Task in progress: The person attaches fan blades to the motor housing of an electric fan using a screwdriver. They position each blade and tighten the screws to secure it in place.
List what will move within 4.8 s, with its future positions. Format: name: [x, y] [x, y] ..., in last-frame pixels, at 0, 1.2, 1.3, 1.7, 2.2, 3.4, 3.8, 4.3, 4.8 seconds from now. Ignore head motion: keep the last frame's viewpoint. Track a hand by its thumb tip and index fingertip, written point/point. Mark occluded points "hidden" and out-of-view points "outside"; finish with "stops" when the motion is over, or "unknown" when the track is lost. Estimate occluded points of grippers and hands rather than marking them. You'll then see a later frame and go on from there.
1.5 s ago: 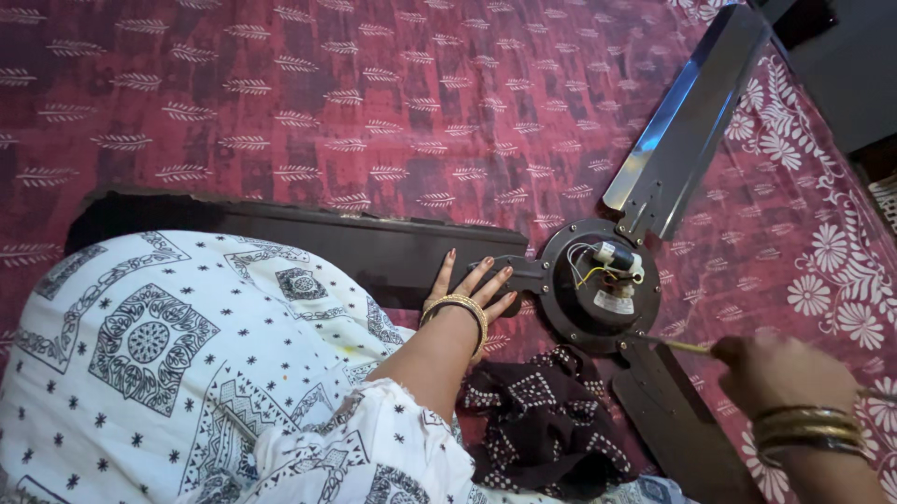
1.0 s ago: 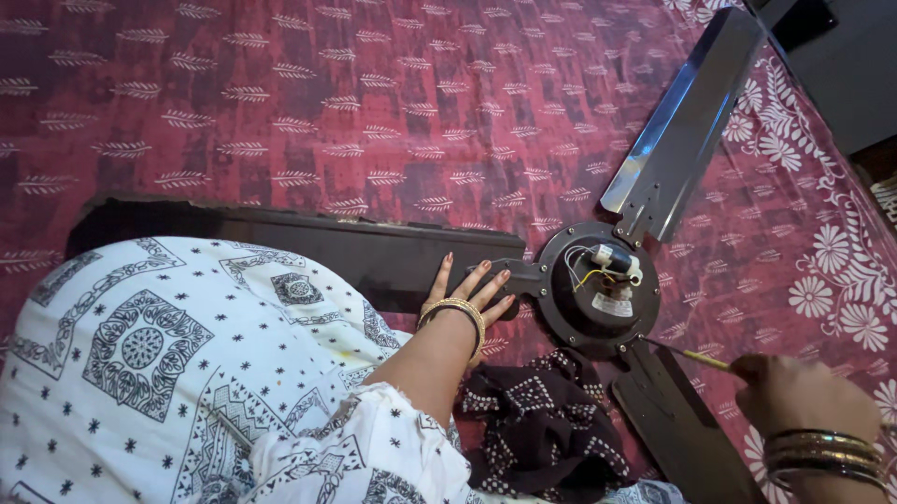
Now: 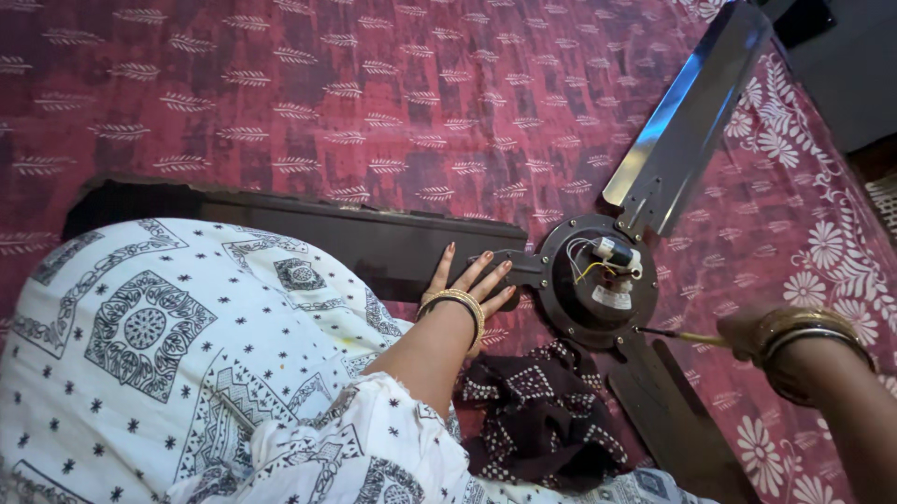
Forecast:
long yellow screwdriver with green handle: [764, 349] [654, 367] [653, 367] [663, 355] [668, 317] [670, 309] [661, 299] [665, 296] [661, 291]
right hand: [735, 340]/[744, 352] [622, 353]/[610, 323] [616, 352]/[610, 324] [626, 336]/[610, 318] [623, 301]/[613, 302] [610, 288]/[618, 285] [608, 277]/[636, 278] [603, 275]/[625, 277] [600, 264]/[622, 265]

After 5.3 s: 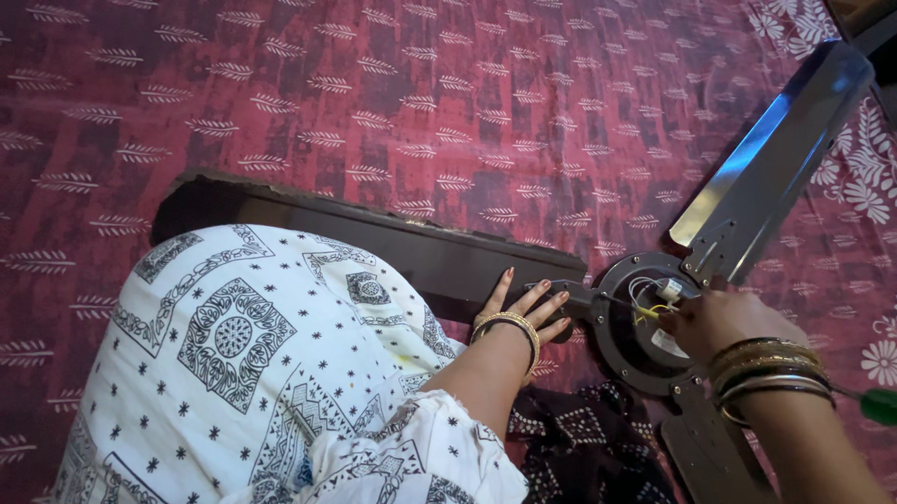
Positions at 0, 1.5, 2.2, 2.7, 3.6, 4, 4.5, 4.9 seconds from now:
long yellow screwdriver with green handle: [729, 346] [706, 392] [790, 378] [810, 387] [828, 335] [841, 312] [841, 302] [834, 292]
left hand: [532, 380]/[564, 322] [532, 373]/[564, 319] [523, 357]/[563, 322] [522, 368]/[565, 318] [530, 383]/[565, 321] [531, 381]/[569, 320] [529, 381]/[569, 321] [529, 374]/[566, 323]
right hand: [659, 313]/[688, 320] [695, 359]/[668, 384] [761, 369]/[756, 352] [769, 372]/[765, 351] [812, 335]/[780, 316] [811, 323]/[800, 309] [811, 315]/[789, 296] [796, 293]/[783, 299]

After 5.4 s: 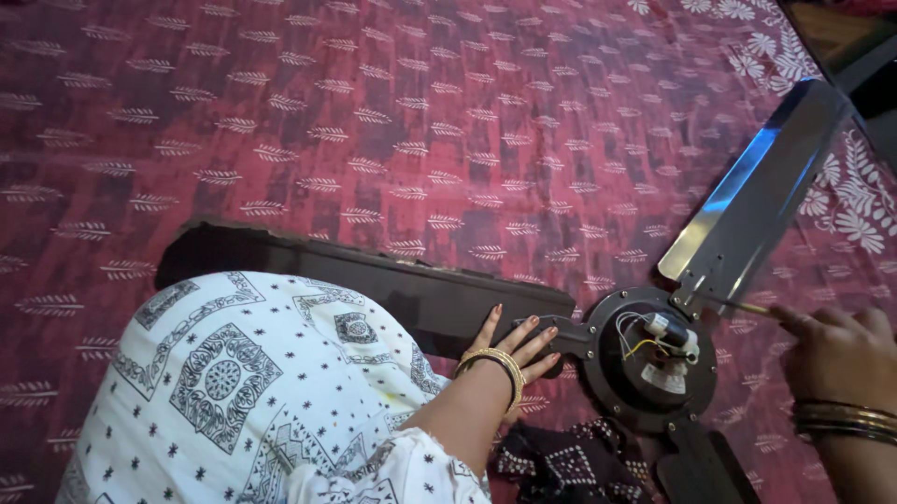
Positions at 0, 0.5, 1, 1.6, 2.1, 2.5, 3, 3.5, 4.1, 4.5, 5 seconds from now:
long yellow screwdriver with green handle: [813, 325] [822, 327] [830, 317] [798, 240] [825, 272] [810, 264] [822, 390] outside outside outside outside
left hand: [539, 407]/[561, 353] [521, 426]/[556, 360] [519, 402]/[559, 358] [526, 405]/[567, 356] [517, 398]/[563, 358] [519, 416]/[558, 359] [536, 409]/[563, 359] [521, 415]/[553, 360] outside/[687, 488] [731, 474]/[722, 469] outside/[658, 470]
right hand: [806, 339]/[782, 316] [798, 322]/[766, 326] [770, 311]/[742, 307] [719, 307]/[738, 302] [736, 287]/[746, 281] [724, 264]/[737, 255] [768, 349]/[760, 361] outside outside outside outside

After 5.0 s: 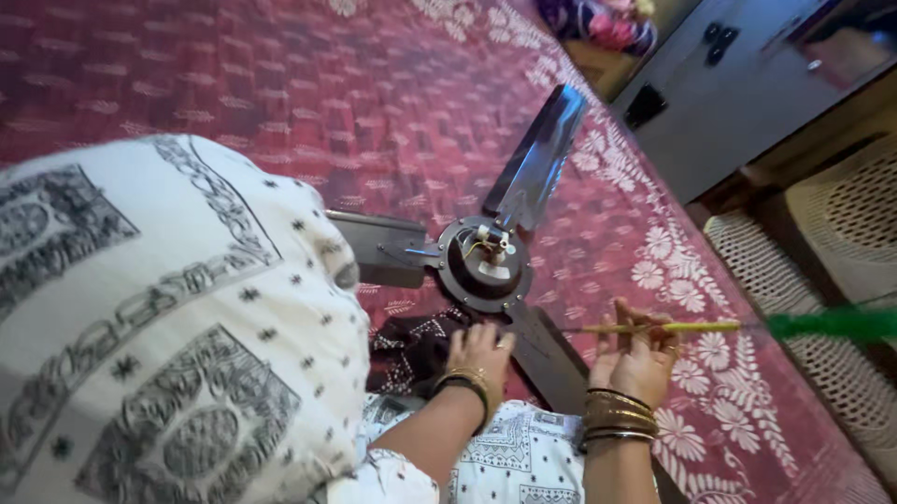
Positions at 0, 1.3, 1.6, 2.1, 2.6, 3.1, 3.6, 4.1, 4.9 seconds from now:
long yellow screwdriver with green handle: [687, 328] [640, 324] [646, 294] [613, 326] [610, 305] stops
left hand: [503, 375]/[506, 338] [493, 350]/[506, 313] [475, 295]/[490, 255] [448, 262]/[443, 215] stops
right hand: [645, 324]/[653, 322] [620, 322]/[630, 314] [637, 321]/[648, 304] [596, 324]/[619, 311] [536, 260]/[566, 236] [531, 262]/[561, 242] [529, 260]/[557, 243] stops

